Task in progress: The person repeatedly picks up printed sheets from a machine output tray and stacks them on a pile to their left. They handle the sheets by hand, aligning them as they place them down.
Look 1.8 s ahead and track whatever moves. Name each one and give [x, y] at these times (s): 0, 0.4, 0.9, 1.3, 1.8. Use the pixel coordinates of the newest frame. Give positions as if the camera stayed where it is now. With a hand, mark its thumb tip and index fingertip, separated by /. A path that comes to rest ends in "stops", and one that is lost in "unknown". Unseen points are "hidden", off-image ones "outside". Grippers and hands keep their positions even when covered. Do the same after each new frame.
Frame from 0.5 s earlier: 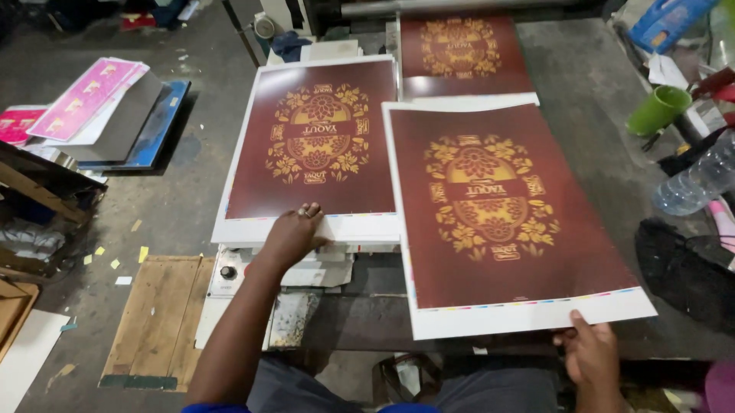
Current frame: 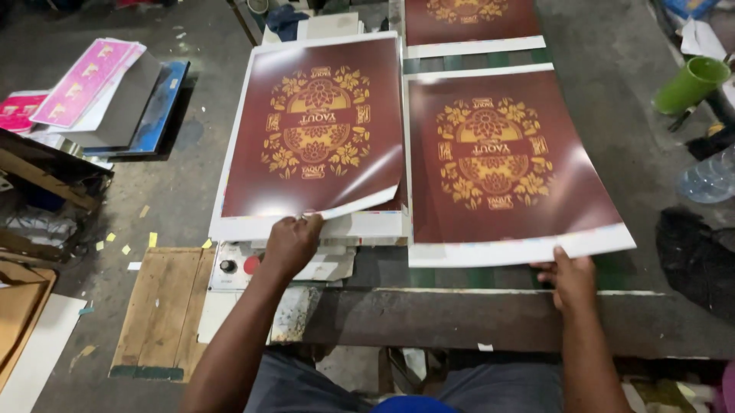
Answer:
maroon sheet with gold print: [496, 161] [446, 102] stops
maroon sheet with gold print: [317, 126] [313, 124] [367, 192] [478, 205] [507, 204]
maroon sheet with gold print: hidden hidden [266, 100] [266, 100] [313, 140]
left hand: [314, 221]/[316, 221] [317, 225]/[316, 219] [417, 318]/[417, 295] [348, 249]/[327, 202] [310, 236]/[316, 229]
right hand: [556, 248]/[555, 244] [537, 213]/[547, 206] [446, 290]/[440, 285] [569, 326]/[569, 316] [574, 311]/[574, 302]

